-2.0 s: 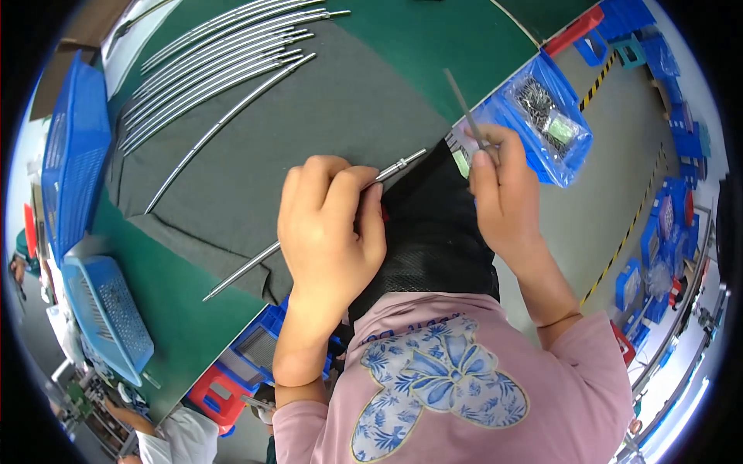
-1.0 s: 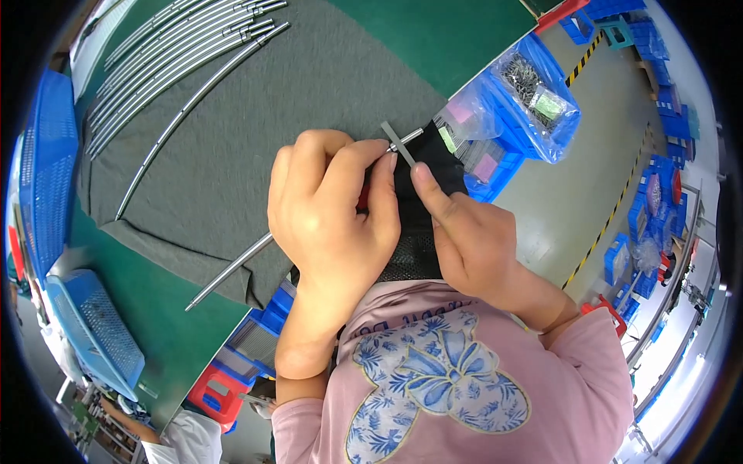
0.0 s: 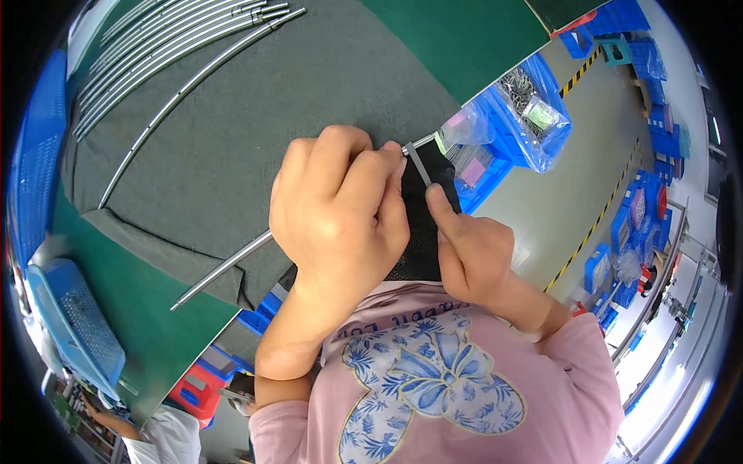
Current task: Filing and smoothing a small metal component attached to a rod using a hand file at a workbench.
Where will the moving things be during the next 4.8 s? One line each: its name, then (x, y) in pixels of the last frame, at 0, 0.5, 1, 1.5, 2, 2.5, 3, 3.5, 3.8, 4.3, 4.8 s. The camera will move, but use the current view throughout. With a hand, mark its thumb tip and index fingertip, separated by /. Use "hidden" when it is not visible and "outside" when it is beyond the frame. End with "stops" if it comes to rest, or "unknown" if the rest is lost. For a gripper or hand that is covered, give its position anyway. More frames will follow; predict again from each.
flat hand file: (426, 180) (414, 156) (421, 189) (430, 172) (419, 169) (409, 139) (418, 166) (409, 139) (414, 141) (415, 143) (421, 166)
right hand: (443, 227)/(426, 178) (419, 209)/(411, 166) (448, 239)/(428, 197) (455, 225)/(437, 179) (437, 215)/(419, 168) (415, 191)/(407, 153) (421, 196)/(410, 159) (435, 209)/(416, 160) (422, 194)/(410, 152) (413, 185)/(406, 146) (418, 187)/(407, 158)

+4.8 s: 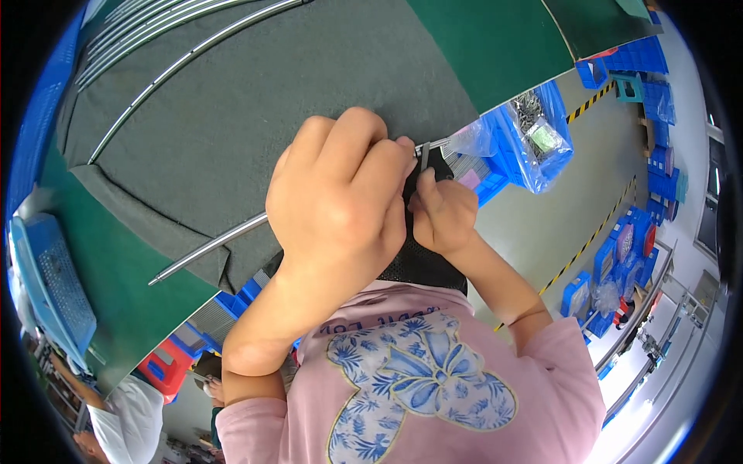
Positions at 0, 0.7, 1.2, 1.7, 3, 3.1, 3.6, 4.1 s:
steel rod with collar fitting: (261, 218) (260, 222) (263, 218) (251, 223) (244, 225) (243, 225) (248, 222) (239, 209)
flat hand file: (424, 167) (422, 133) (430, 179) (407, 143) (521, 129) (508, 130) (439, 137) (446, 137)
left hand: (386, 164)/(394, 155) (387, 156)/(394, 158) (389, 158)/(394, 157) (388, 160)/(393, 152) (380, 155)/(381, 154) (379, 155)/(380, 154) (382, 160)/(385, 153) (368, 145)/(375, 129)
right hand: (417, 188)/(413, 157) (432, 198)/(423, 150) (431, 214)/(425, 172) (412, 192)/(412, 153) (486, 151)/(488, 153) (471, 177)/(463, 193) (442, 170)/(425, 197) (451, 167)/(434, 176)

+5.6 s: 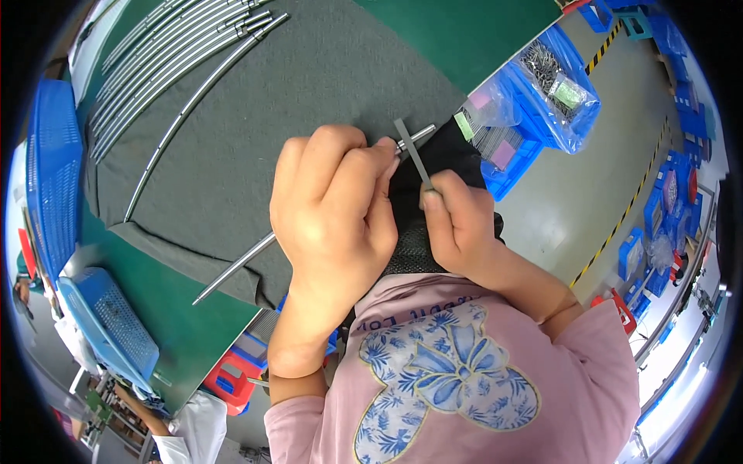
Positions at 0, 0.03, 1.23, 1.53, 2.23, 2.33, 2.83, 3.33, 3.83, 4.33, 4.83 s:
flat hand file: (420, 168) (417, 159) (418, 153) (409, 136) (412, 146) (422, 159) (420, 158) (397, 121) (412, 145) (462, 20) outside
left hand: (377, 161)/(383, 153) (377, 159)/(383, 152) (380, 158)/(383, 152) (379, 155)/(382, 150) (378, 159)/(381, 154) (380, 156)/(384, 151) (379, 158)/(383, 157) (377, 156)/(379, 155) (369, 151)/(372, 149) (366, 152)/(365, 151) (362, 153)/(360, 149)
right hand: (412, 185)/(411, 180) (411, 182)/(412, 178) (418, 182)/(419, 181) (402, 167)/(409, 164) (409, 182)/(415, 178) (412, 180)/(418, 177) (420, 187)/(424, 190) (415, 172)/(420, 172) (412, 176)/(419, 178) (477, 40)/(483, 37) (454, 115)/(448, 107)

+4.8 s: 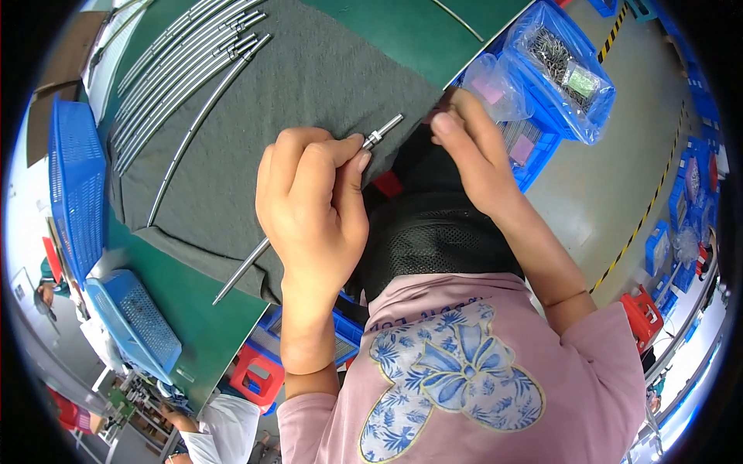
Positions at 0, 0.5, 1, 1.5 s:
steel rod with collar fitting: (264, 244) (272, 238) (289, 189) (251, 228)
left hand: (354, 158)/(350, 154) (361, 154)/(358, 152) (372, 112)/(363, 113) (368, 235)/(332, 183)
right hand: (442, 113)/(439, 107) (390, 117)/(420, 125) (472, 71)/(488, 53) (355, 80)/(380, 136)

